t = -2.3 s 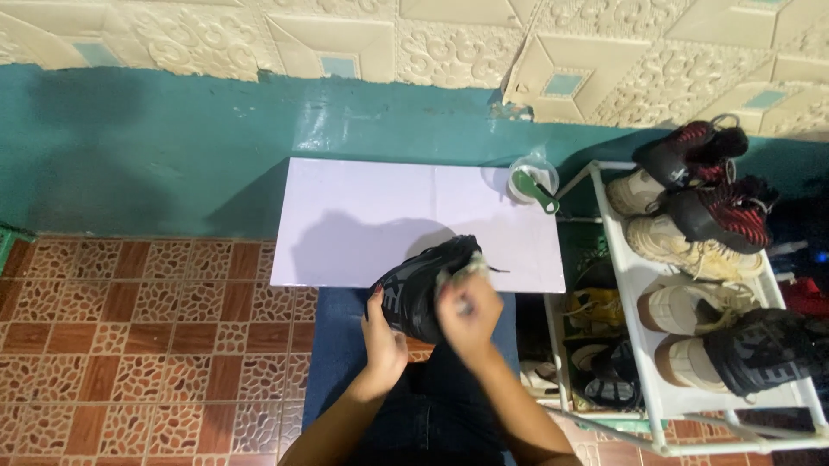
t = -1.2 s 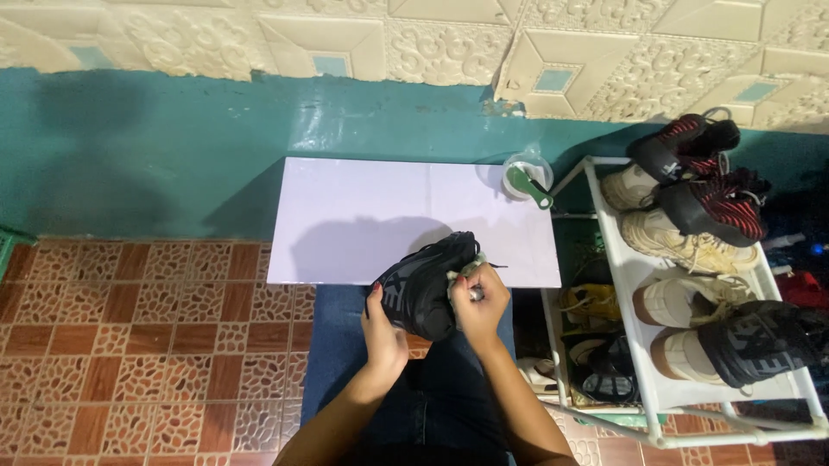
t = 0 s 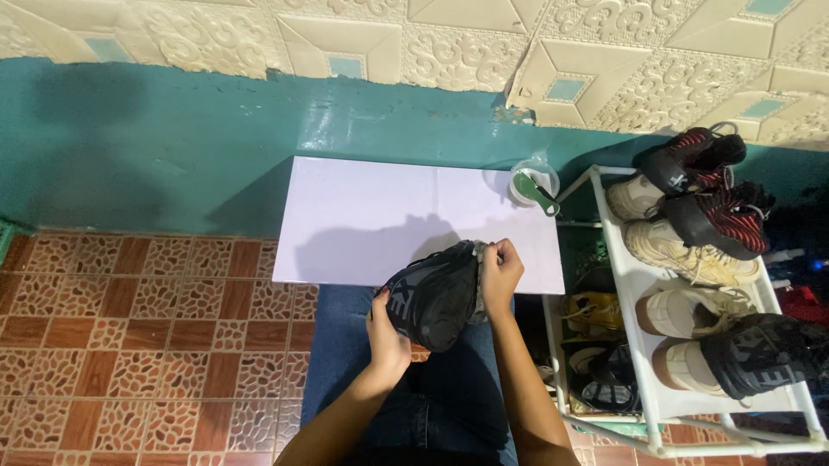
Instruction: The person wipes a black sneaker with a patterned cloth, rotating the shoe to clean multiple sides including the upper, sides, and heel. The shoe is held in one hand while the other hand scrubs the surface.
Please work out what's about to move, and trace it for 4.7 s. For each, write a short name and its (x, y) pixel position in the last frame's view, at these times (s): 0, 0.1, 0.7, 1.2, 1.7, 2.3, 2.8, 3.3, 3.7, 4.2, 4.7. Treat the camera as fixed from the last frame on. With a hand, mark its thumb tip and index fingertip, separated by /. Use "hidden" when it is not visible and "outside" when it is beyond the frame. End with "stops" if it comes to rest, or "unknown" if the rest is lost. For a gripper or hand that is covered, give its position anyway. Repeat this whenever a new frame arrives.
green patterned cloth: (481, 278) (477, 281) (474, 279) (480, 270) (475, 267) (477, 265) (488, 255) (490, 251) (483, 279) (477, 255) (481, 254)
right hand: (493, 247)/(491, 261) (489, 253)/(489, 266) (483, 253)/(487, 266) (492, 236)/(492, 250) (481, 242)/(486, 254) (485, 251)/(490, 266) (474, 268)/(477, 285) (482, 258)/(487, 274) (494, 238)/(499, 255) (482, 249)/(490, 267) (481, 258)/(486, 276)

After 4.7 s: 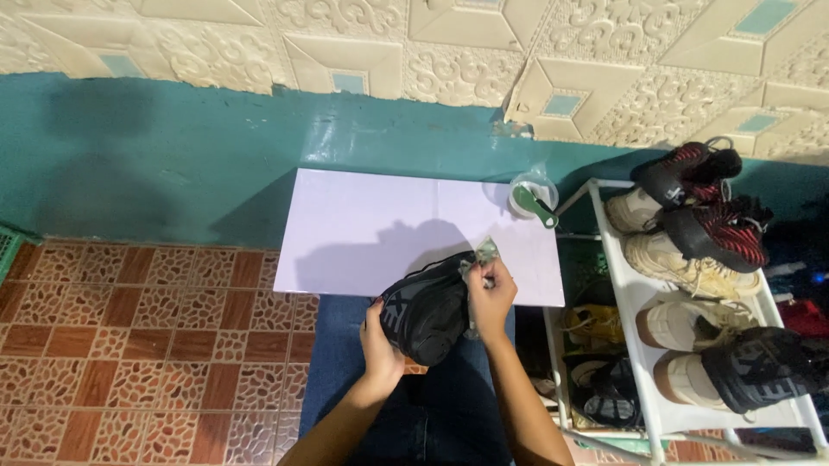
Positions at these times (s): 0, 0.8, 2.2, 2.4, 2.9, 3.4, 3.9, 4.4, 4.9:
green patterned cloth: (478, 263) (480, 279) (479, 290) (495, 267) (479, 287) (477, 286) (468, 271) (482, 288) (476, 298)
right hand: (478, 267)/(483, 284) (491, 248)/(496, 267) (493, 261)/(490, 278) (467, 274)/(477, 298) (487, 255)/(497, 278) (481, 264)/(489, 284) (457, 291)/(468, 313) (495, 257)/(498, 280) (482, 254)/(496, 277)

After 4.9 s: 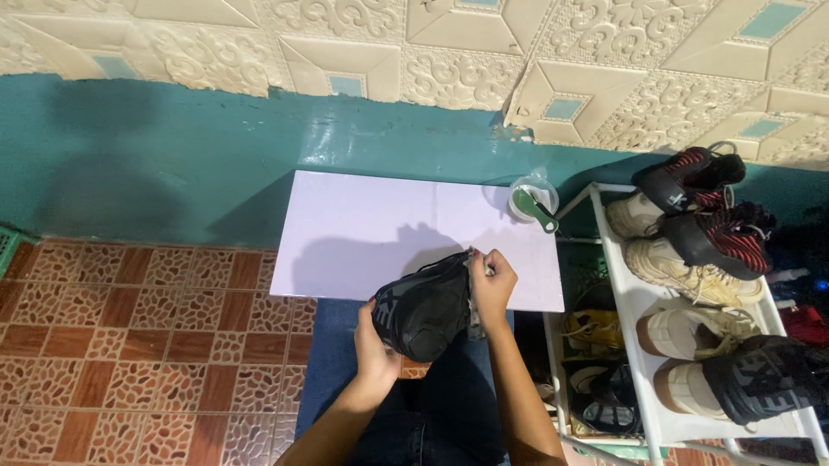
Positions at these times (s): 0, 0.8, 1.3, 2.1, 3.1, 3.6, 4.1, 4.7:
black sneaker: (424, 306) (413, 308) (411, 307) (409, 300) (418, 276) (417, 279) (417, 281) (421, 273)
green patterned cloth: (473, 298) (470, 270) (481, 273) (487, 278) (510, 294) (508, 293) (508, 285) (518, 293)
left hand: (374, 302)/(387, 296) (367, 302)/(383, 293) (365, 299)/(375, 297) (354, 295)/(364, 299) (412, 308)/(410, 252) (411, 312)/(416, 257) (412, 314)/(419, 259) (420, 304)/(422, 249)
right hand: (480, 254)/(493, 276) (448, 293)/(461, 316) (447, 293)/(448, 302) (457, 287)/(460, 298) (478, 258)/(480, 266) (481, 255)/(482, 265) (477, 253)/(476, 262) (475, 240)/(479, 246)

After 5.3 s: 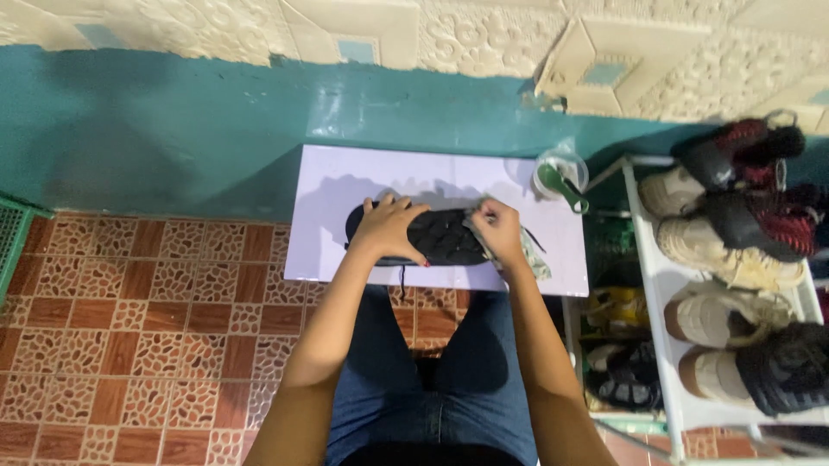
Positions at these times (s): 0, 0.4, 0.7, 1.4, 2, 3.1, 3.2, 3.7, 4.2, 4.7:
black sneaker: (422, 238) (419, 237) (419, 236) (419, 235) (423, 236) (418, 235) (415, 234) (420, 233) (435, 232) (451, 237)
green patterned cloth: (523, 254) (481, 241) (492, 251) (507, 246) (505, 243) (503, 238) (502, 239) (490, 245) (490, 224) (531, 209)
left hand: (426, 265)/(428, 208) (423, 266)/(426, 208) (425, 265)/(427, 206) (426, 263)/(426, 207) (427, 267)/(428, 209) (412, 269)/(418, 216) (402, 269)/(403, 217) (397, 264)/(366, 214) (433, 280)/(404, 237) (443, 283)/(423, 226)
right hand: (475, 214)/(481, 218) (468, 234)/(476, 241) (490, 226)/(496, 235) (473, 229)/(474, 239) (465, 232)/(468, 237) (476, 223)/(478, 231) (476, 221)/(478, 230) (502, 215)/(502, 226) (429, 233)/(438, 244) (492, 200)/(499, 212)

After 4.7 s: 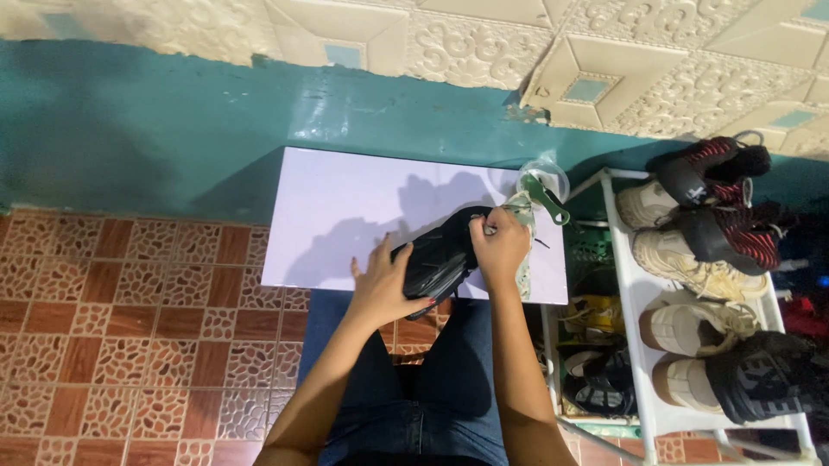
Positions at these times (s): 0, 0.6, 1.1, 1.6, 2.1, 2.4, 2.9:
black sneaker: (440, 256) (433, 266) (424, 263) (433, 261) (444, 259) (434, 261) (442, 256)
green patterned cloth: (521, 229) (504, 246) (493, 242) (516, 241) (502, 244) (506, 237) (529, 241)
left hand: (432, 304)/(412, 244) (430, 302)/(427, 257) (432, 297)/(424, 261) (434, 296)/(431, 253) (436, 292)/(434, 245) (435, 295)/(431, 251) (436, 290)/(434, 245)
right hand: (482, 219)/(489, 231) (458, 240)/(460, 251) (445, 245)/(448, 259) (458, 236)/(462, 243) (502, 213)/(505, 220) (454, 237)/(457, 244) (479, 220)/(484, 229)

